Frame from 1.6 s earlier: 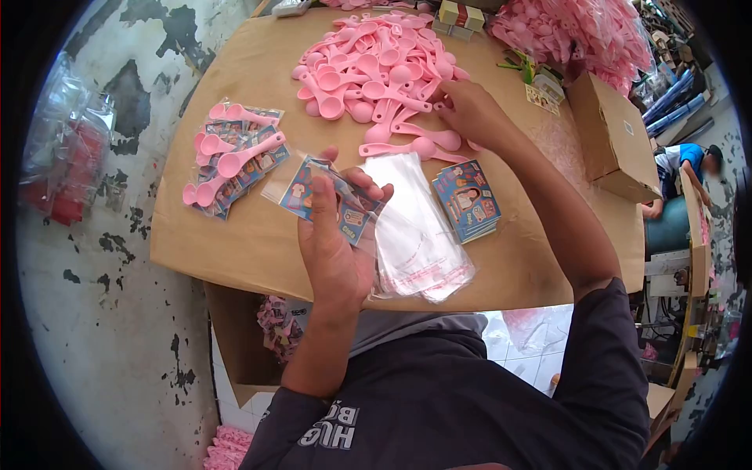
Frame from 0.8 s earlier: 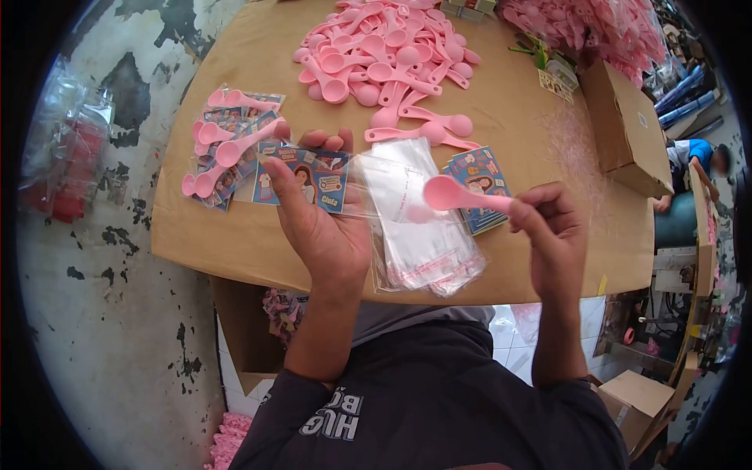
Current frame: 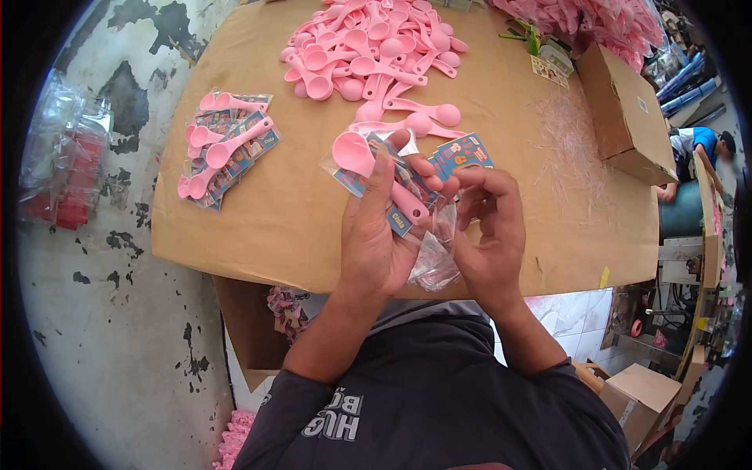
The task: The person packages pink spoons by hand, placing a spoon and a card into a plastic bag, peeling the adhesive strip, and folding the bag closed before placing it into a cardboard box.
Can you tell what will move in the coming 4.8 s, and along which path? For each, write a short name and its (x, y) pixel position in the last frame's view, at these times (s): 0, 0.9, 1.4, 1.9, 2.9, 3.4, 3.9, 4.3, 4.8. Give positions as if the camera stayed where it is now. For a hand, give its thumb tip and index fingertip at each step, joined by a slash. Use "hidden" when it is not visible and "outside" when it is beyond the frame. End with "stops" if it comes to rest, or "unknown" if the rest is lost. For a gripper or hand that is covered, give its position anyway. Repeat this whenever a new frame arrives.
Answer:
clear plastic bag: (388, 188) (420, 211) (431, 213) (453, 236) (401, 206) (376, 192) (381, 197) (376, 196) (379, 202)
blue illustrated card: (385, 184) (417, 208) (431, 216) (452, 242) (401, 208) (375, 193) (381, 198) (375, 198) (379, 203)
pink plastic spoon: (382, 177) (412, 197) (435, 180) (460, 212) (387, 171) (354, 158) (359, 163) (355, 162) (360, 168)
left hand: (367, 153)/(403, 129) (404, 165)/(442, 146) (437, 193)/(435, 158) (455, 220)/(447, 153) (388, 176)/(387, 152) (351, 169)/(344, 141) (363, 170)/(354, 144) (352, 171)/(345, 143) (360, 173)/(353, 151)
right hand: (430, 220)/(460, 178) (435, 223)/(417, 202) (459, 196)/(481, 133) (482, 168)/(488, 146) (544, 183)/(542, 172) (547, 192)/(546, 180) (459, 223)/(457, 205) (590, 143)/(592, 120) (514, 126)/(484, 101)

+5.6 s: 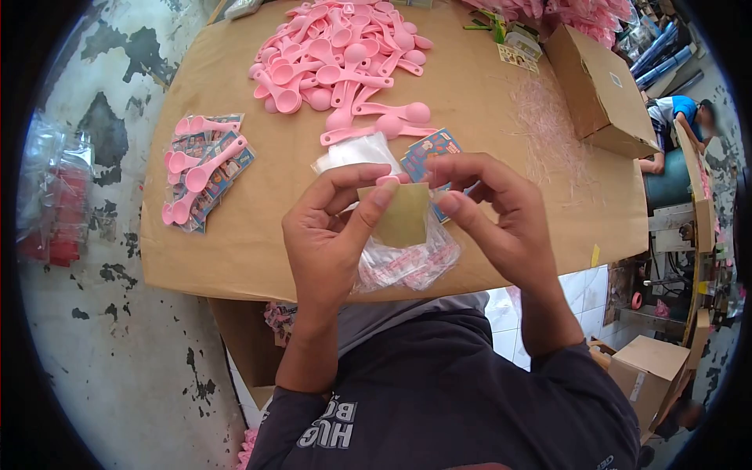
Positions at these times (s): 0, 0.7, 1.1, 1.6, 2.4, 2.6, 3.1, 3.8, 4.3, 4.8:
clear plastic bag: (401, 213) (431, 223) (430, 233) (412, 219) (176, 210) hidden hidden hidden hidden hidden
blue illustrated card: (401, 215) (431, 226) (430, 235) (412, 221) (176, 210) hidden hidden hidden hidden hidden
pink plastic spoon: (388, 182) (418, 189) (415, 194) (407, 199) (167, 219) hidden hidden hidden hidden hidden
bunch of packaged pink spoons: (206, 168) (206, 168) (206, 168) (206, 168) (206, 168) (192, 171) (205, 175) (203, 321) (258, 328) (282, 327)
left hand: (388, 187)/(385, 166) (397, 203)/(400, 185) (383, 211)/(391, 197) (393, 229)/(383, 165) (202, 201)/(195, 168) (188, 219)/(168, 185) (174, 282)/(171, 269) (185, 362)/(178, 326) (229, 346)/(234, 329) (264, 326)/(271, 325)
right hand: (442, 195)/(436, 171) (463, 180)/(450, 186) (465, 189)/(455, 193) (435, 202)/(444, 148) (264, 219)/(236, 159) (209, 208)/(162, 154) (191, 218)/(164, 165) (211, 364)/(162, 334) (199, 397)/(148, 374) (197, 230)/(251, 202)

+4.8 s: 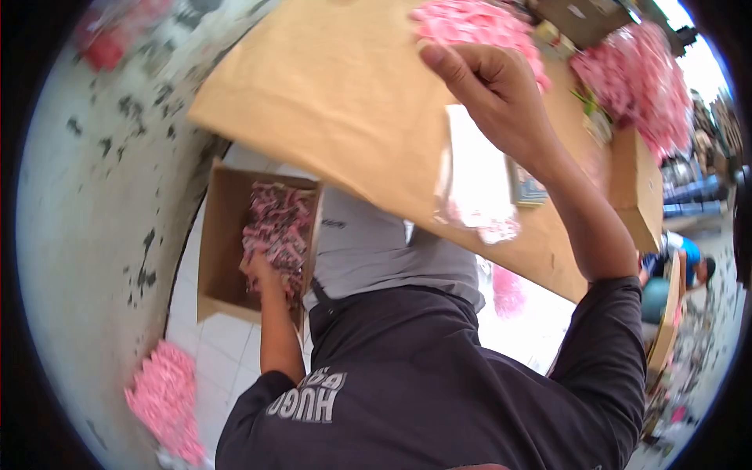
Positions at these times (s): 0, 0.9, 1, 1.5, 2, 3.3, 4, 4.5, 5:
pile of loose pink spoons: (482, 33) (482, 33) (482, 33) (486, 43) (482, 39) (480, 46) (556, 54) stops
stack of clear plastic bags: (478, 176) (478, 176) (478, 176) (478, 176) (478, 176) (478, 176) (478, 176) (490, 158) (559, 138)
left hand: (255, 238)/(262, 240) (363, 39)/(358, 12) (408, 49)/(403, 12) (461, 47)/(451, 3) (454, 31)/(444, 5) (443, 16)/outside (429, 47)/(429, 45) (472, 202)/(473, 159) (511, 148)/(489, 103)
right hand: (421, 66)/(461, 86) (532, 122)/(532, 93) (525, 124)/(524, 96) (512, 96)/(522, 59) (471, 76)/(464, 32) (604, 101)/(586, 112) (527, 237)/(539, 216) (490, 235)/(509, 200) (519, 245)/(532, 201)

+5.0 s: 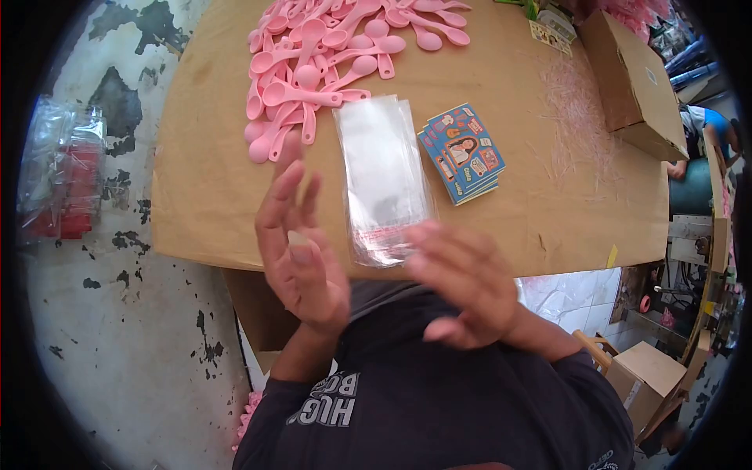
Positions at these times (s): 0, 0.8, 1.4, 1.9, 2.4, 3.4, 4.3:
clear plastic bag: hidden hidden hidden hidden hidden (331, 145) (313, 169)
blue illustrated card: (462, 149) (462, 149) (462, 149) (462, 149) (462, 149) (498, 129) (408, 171)
left hand: (318, 234)/(298, 160) (470, 399)/(486, 333) (455, 367)/(478, 295) (320, 374)/(200, 146) (483, 301)/(504, 230) (341, 167)/(336, 170) (281, 171)/(289, 173)
right hand: (421, 307)/(424, 245) (430, 392)/(375, 317) (402, 386)/(371, 324) (413, 407)/(339, 267) (543, 129)/(535, 87) (519, 122)/(513, 123) (429, 177)/(436, 176)

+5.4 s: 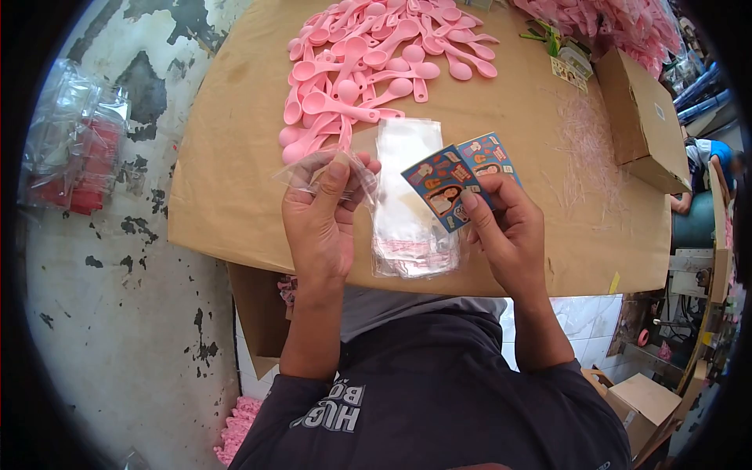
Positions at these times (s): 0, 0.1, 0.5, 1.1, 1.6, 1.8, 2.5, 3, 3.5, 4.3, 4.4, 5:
clear plastic bag: (333, 177) (343, 170) (377, 176) (378, 178) (386, 173) (390, 172) (424, 179) (431, 182) (444, 213) (319, 221) (321, 226) (343, 225)
blue illustrated card: (445, 188) (442, 195) (439, 189) (452, 195) (460, 190) (463, 187) (448, 190) (433, 184) (415, 199) (321, 221) (322, 227) (339, 222)
pink plastic spoon: hidden hidden hidden hidden hidden hidden hidden hidden hidden hidden (457, 38) (484, 63)
left hand: (336, 164)/(335, 150) (346, 158)/(346, 142) (379, 160)/(380, 138) (386, 155)/(384, 132) (394, 157)/(392, 128) (395, 158)/(391, 126) (429, 172)/(434, 147) (449, 183)/(444, 136) (426, 172)/(409, 100) (281, 183)/(305, 148) (286, 198)/(312, 158) (308, 199)/(325, 166)
right hand: (471, 190)/(466, 186) (467, 195)/(464, 193) (463, 196)/(456, 191) (478, 198)/(469, 192) (483, 197)/(474, 191) (485, 194)/(477, 187) (482, 196)/(479, 178) (464, 192)/(459, 176) (443, 210)/(464, 207) (460, 45)/(458, 34) (446, 39)/(442, 27) (464, 31)/(453, 21)

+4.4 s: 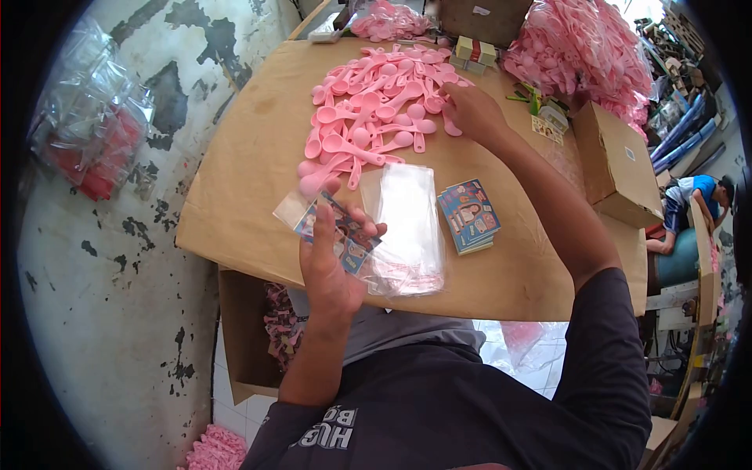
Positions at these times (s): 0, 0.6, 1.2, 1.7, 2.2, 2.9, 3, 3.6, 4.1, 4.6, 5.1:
clear plastic bag: (338, 233) (353, 238) (342, 210) (386, 227) (397, 217) (448, 229) (441, 233) (437, 252) (442, 254) (440, 246) (427, 245)
blue illustrated card: (338, 234) (351, 235) (338, 206) (381, 220) (393, 213) (448, 233) (440, 238) (436, 259) (442, 260) (439, 253) (427, 246)
pink plastic spoon: (452, 100) (473, 121) (471, 243) (392, 226) (388, 199) (456, 210) (441, 208) (431, 251) (421, 287) (421, 282) (420, 277)
left hand: (316, 204)/(336, 180) (330, 211)/(343, 191) (302, 185)/(317, 157) (343, 191)/(373, 168) (384, 174)/(404, 162) (455, 213)/(457, 184) (451, 214)/(449, 183) (443, 246)/(443, 194) (449, 245)/(444, 205) (442, 242)/(438, 194) (429, 224)/(429, 206)
right hand: (443, 100)/(442, 90) (459, 94)/(451, 85) (516, 241)/(518, 235) (434, 252)/(440, 235) (453, 270)/(452, 247) (459, 230)/(479, 178) (450, 235)/(467, 185) (463, 208)/(463, 189) (528, 186)/(539, 175) (465, 204)/(469, 189) (558, 191)/(560, 193)

